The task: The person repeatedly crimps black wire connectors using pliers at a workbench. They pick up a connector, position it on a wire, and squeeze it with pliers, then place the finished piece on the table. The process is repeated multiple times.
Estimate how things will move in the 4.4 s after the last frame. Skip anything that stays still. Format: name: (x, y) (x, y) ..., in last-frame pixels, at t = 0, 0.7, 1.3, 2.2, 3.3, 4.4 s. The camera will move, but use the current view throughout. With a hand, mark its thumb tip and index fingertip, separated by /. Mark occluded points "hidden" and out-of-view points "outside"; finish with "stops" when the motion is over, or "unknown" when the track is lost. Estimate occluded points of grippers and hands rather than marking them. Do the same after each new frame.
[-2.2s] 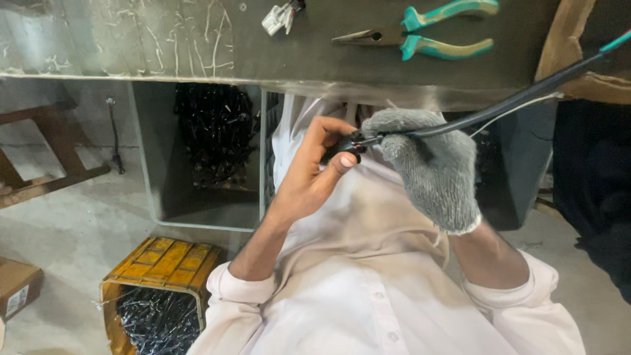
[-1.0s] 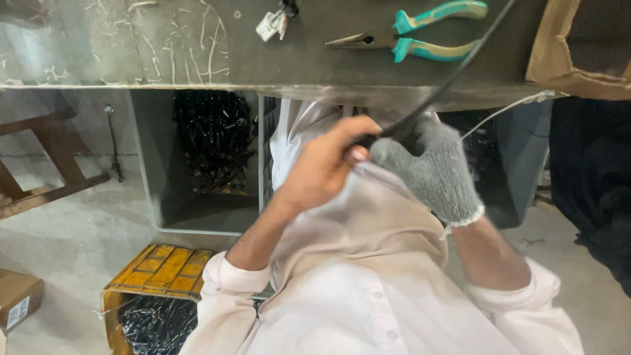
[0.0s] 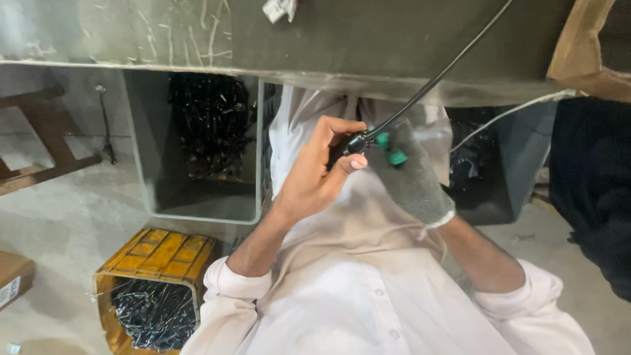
teal-handled needle-nose pliers: (391, 149) (390, 159) (380, 147) (393, 137) (422, 27) (422, 27)
black cable with connector: (429, 86) (410, 79) (410, 66) (435, 79) hidden hidden
black cable with connector: (281, 8) hidden hidden hidden hidden (374, 56)
left hand: (365, 161)/(357, 131) (358, 151)/(348, 122) (353, 131)/(341, 102) (360, 149)/(351, 118) unknown
right hand: (370, 152)/(382, 132) (370, 166)/(385, 144) (362, 154)/(382, 131) (369, 152)/(376, 121) (451, 45)/outside (384, 121)/(376, 117)

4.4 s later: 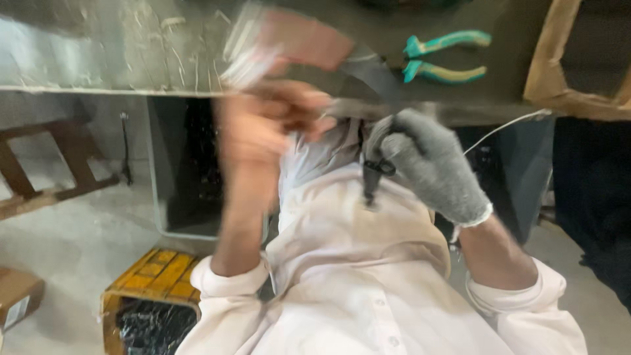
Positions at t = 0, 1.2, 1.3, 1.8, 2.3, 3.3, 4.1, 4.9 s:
teal-handled needle-nose pliers: (414, 59) (414, 59) (414, 59) (421, 78) (379, 153) (375, 164) (377, 162) (417, 59)
black cable with connector: (370, 84) (433, 116) (442, 109) (408, 81) (415, 106) (408, 96) (412, 91) hidden
left hand: (280, 127)/(276, 76) (371, 168)/(376, 147) (374, 165)/(380, 148) (346, 150)/(343, 124) (360, 178)/(350, 153) (349, 148)/(341, 124) (355, 158)/(337, 133) outside
right hand: (382, 141)/(375, 137) (376, 167)/(391, 148) (378, 165)/(393, 147) (391, 109)/(444, 69) (371, 166)/(373, 145) (361, 173)/(373, 149) (351, 172)/(356, 142) (401, 103)/(451, 66)

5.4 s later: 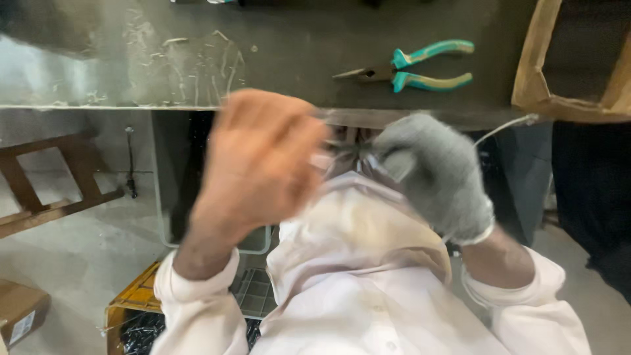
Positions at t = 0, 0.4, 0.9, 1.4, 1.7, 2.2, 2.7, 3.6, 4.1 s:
teal-handled needle-nose pliers: (402, 71) (402, 71) (402, 71) (402, 71) (402, 71) (402, 71) (402, 71) (410, 160) (390, 165)
black cable with connector: (350, 150) (354, 162) (421, 118) (441, 119) (465, 164) (442, 124) (443, 114) (423, 116) (428, 125)
left hand: (353, 137)/(337, 119) (292, 143)/(275, 129) (348, 176)/(345, 139) (360, 177)/(361, 147) (362, 176)/(368, 153) (370, 177)/(372, 156) (373, 178)/(376, 153) (365, 186)/(352, 156) (359, 190)/(350, 166)
right hand: (392, 144)/(392, 137) (366, 175)/(360, 156) (397, 141)/(385, 141) (363, 169)/(377, 146) (359, 181)/(372, 165) (373, 167)/(384, 153) (380, 167)/(382, 152) (377, 151)/(376, 148) (375, 172)/(378, 149)

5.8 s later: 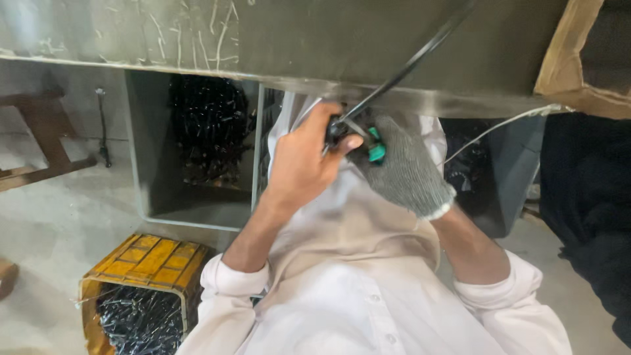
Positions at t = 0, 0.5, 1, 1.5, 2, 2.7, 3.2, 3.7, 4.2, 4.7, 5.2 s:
teal-handled needle-nose pliers: (376, 146) (426, 27) (430, 22) (430, 22) (430, 22) (430, 22) (430, 22) (430, 22) (392, 152) (386, 151) (394, 151)
black cable with connector: hidden hidden hidden (360, 135) (369, 138) (456, 85) (457, 97) (463, 88) (437, 89) (444, 114) (445, 107)
left hand: (356, 138)/(334, 112) (227, 107)/(180, 92) outside (335, 151)/(303, 115) (294, 133)/(259, 99) (360, 155)/(360, 132) (371, 155)/(378, 133) (364, 137)/(375, 111) (363, 169)/(352, 130) (360, 182)/(356, 146) (359, 175)/(349, 143)
right hand: (350, 155)/(356, 123) (379, 63)/outside (481, 51)/outside (391, 147)/(391, 125) (374, 153)/(371, 127) (367, 153)/(389, 121) (372, 159)/(398, 130) (390, 139)/(405, 119) (373, 157)/(378, 132) (369, 160)/(372, 129) (374, 161)/(379, 137)

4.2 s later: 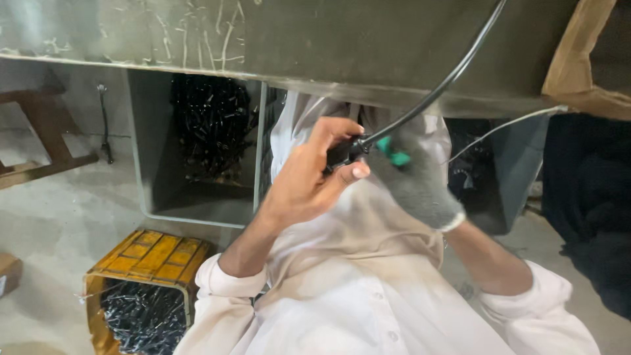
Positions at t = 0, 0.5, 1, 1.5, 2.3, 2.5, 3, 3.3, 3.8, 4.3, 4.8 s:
teal-handled needle-nose pliers: (393, 151) (388, 150) (395, 151) (381, 155) (377, 143) (389, 143) (425, 35) (423, 25) stops
black cable with connector: (439, 91) (445, 115) (446, 108) (418, 83) (421, 85) (438, 82) hidden hidden hidden hidden hidden
black cable with connector: hidden hidden hidden hidden hidden hidden hidden hidden (382, 118) (373, 157) (372, 199)
left hand: (366, 168)/(354, 130) (362, 180)/(358, 145) (361, 174)/(352, 142) (362, 143)/(347, 113) (355, 146)/(345, 116) (358, 151)/(349, 123) (209, 127)/(156, 110) outside (334, 134)/(321, 108) (317, 158)/(305, 146) (347, 169)/(321, 156)
right hand: (375, 155)/(380, 131) (371, 159)/(374, 128) (376, 159)/(381, 136) (364, 167)/(374, 144) (361, 148)/(367, 127) (367, 153)/(373, 128) (388, 78)/(428, 17) (387, 55)/outside (417, 139)/(431, 101) (372, 195)/(373, 128) (350, 173)/(335, 148)

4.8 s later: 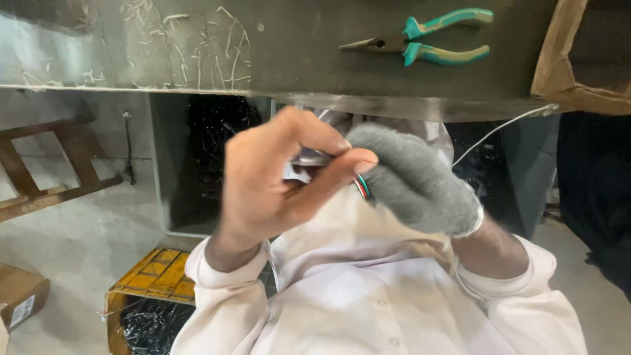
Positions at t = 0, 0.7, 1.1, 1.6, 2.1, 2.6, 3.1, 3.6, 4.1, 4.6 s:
teal-handled needle-nose pliers: (413, 41) (413, 41) (413, 41) (413, 41) (413, 41) (413, 41) (439, 154) (420, 156) (402, 157) (394, 172)
black cable with connector: (373, 200) (311, 148) (465, 111) (487, 174) (484, 148) (445, 110) (384, 99) (432, 111) (433, 110) (417, 100)
left hand: (347, 172)/(322, 161) (215, 113)/(189, 95) (364, 177)/(370, 170) (374, 173)/(369, 146) (372, 174)/(374, 155) (376, 174)/(379, 153) (358, 166)/(343, 133) (378, 177)/(366, 146) (368, 180)/(369, 156) (366, 163)/(356, 136)
right hand: (351, 177)/(337, 155) (375, 173)/(373, 155) (415, 137)/(410, 124) (373, 170)/(386, 144) (376, 164)/(391, 152) (383, 163)/(386, 151) (397, 140)/(422, 125) (388, 159)/(394, 147) (386, 161)/(394, 151) (378, 182)/(394, 172)

